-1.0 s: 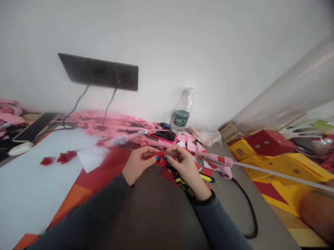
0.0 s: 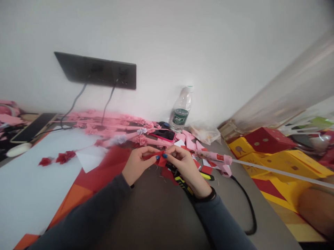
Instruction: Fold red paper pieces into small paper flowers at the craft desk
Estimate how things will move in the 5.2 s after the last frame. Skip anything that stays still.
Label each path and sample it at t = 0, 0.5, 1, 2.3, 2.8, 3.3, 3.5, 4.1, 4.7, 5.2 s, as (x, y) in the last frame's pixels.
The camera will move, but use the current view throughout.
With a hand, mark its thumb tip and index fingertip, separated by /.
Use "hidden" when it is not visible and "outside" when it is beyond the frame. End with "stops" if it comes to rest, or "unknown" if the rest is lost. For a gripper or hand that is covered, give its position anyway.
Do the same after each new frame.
left hand: (158, 157)/(160, 153) (159, 158)/(160, 154) (161, 157)/(160, 156) (154, 150)/(153, 151) (155, 151)/(154, 152) (156, 151)/(155, 153) (156, 150)/(155, 152) (155, 151)/(154, 151) stops
right hand: (163, 154)/(166, 157) (163, 154)/(166, 157) (162, 155)/(165, 158) (161, 156)/(164, 154) (162, 157)/(164, 158) (160, 157)/(163, 158) (161, 156)/(163, 158) (158, 157)/(161, 161) (157, 160)/(160, 164) (158, 158)/(160, 160)

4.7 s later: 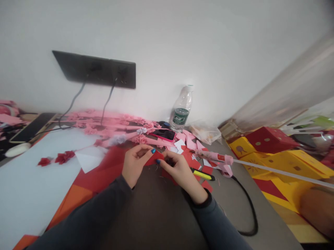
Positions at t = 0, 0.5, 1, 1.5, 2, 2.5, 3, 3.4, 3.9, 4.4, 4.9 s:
small folded red paper: (156, 157) (155, 157) (161, 155) (156, 159) (166, 154) (165, 161) (163, 162) (162, 160) (161, 162) (162, 164) (165, 162)
left hand: (155, 151)/(154, 151) (154, 149)/(152, 149) (158, 152)/(154, 145) (163, 162)/(161, 160) (154, 152)/(160, 150) (160, 165)/(161, 165) (162, 158)/(158, 158) (160, 157)/(156, 154) (162, 158)/(155, 156) (163, 160)/(158, 155) (165, 160)/(161, 161)
right hand: (157, 160)/(160, 164) (158, 158)/(160, 160) (166, 151)/(166, 158) (163, 153)/(165, 163) (173, 145)/(176, 155) (168, 150)/(169, 157) (163, 153)/(166, 161) (165, 152)/(166, 160) (164, 154)/(164, 162) (164, 155)/(166, 163) (167, 153)/(168, 161)

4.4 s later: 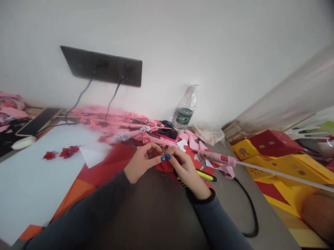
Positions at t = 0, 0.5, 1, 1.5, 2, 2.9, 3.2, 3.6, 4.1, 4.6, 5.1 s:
small folded red paper: (165, 162) (168, 161) (167, 160) (166, 158) (166, 157) (163, 158) (163, 160) (163, 162) (159, 157) stops
left hand: (166, 158)/(161, 154) (168, 158)/(164, 159) (170, 161)/(164, 159) (168, 164)/(164, 153) (169, 165)/(164, 154) (162, 153)/(158, 156) (163, 153)/(162, 155) (165, 155)/(161, 157) (160, 149)/(158, 153) (160, 148)/(157, 153) (157, 147)/(155, 153)
right hand: (167, 153)/(169, 161) (171, 152)/(171, 159) (170, 152)/(169, 158) (170, 150)/(171, 157) (172, 150)/(172, 157) (167, 152)/(167, 158) (165, 154)/(168, 161) (166, 155)/(168, 162) (163, 155)/(165, 159) (163, 155)/(165, 159) (160, 158)/(162, 163)

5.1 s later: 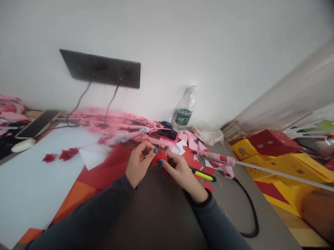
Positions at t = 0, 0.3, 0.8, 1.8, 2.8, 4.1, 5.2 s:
left hand: (157, 149)/(155, 154) (155, 147)/(153, 152) (156, 146)/(153, 151) (163, 155)/(163, 149) (160, 150)/(161, 145) (161, 151)/(160, 147) (161, 152)/(161, 152)
right hand: (159, 159)/(162, 164) (159, 159)/(160, 163) (159, 158)/(160, 161) (168, 153)/(163, 149) (168, 154)/(162, 148) (172, 149)/(169, 151) (164, 153)/(165, 158)

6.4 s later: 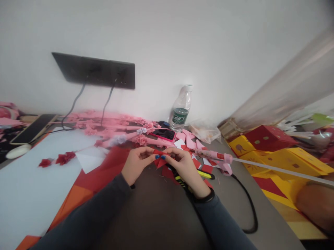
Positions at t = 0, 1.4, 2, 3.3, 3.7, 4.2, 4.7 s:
small folded red paper: (160, 158) (161, 160) (161, 158) (157, 162) (160, 152) stops
left hand: (159, 155)/(157, 155) (164, 160)/(161, 160) (163, 155)/(161, 163) (156, 152)/(154, 160) (159, 153)/(157, 150) (156, 152)/(156, 146) (156, 153)/(160, 144)
right hand: (161, 155)/(161, 156) (162, 153)/(163, 158) (163, 152)/(164, 157) (158, 158)/(163, 163) (163, 154)/(165, 154) (163, 153)/(169, 157) (162, 154)/(168, 157)

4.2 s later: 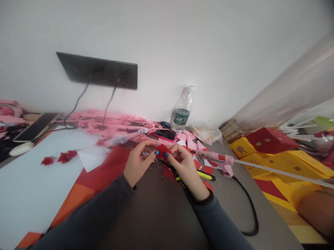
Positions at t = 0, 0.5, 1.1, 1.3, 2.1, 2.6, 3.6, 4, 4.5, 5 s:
left hand: (157, 153)/(157, 146) (157, 153)/(161, 144) (153, 154)/(158, 141) (152, 154)/(159, 142) (159, 155)/(163, 142) (159, 150)/(163, 153) (162, 154)/(163, 154) (161, 151)/(164, 155) (165, 158)/(166, 154) (165, 157)/(165, 152)
right hand: (165, 153)/(170, 157) (163, 155)/(169, 158) (160, 158)/(167, 161) (158, 160)/(166, 162) (166, 151)/(170, 154) (164, 153)/(167, 156) (163, 153)/(167, 158) (166, 152)/(169, 157) stops

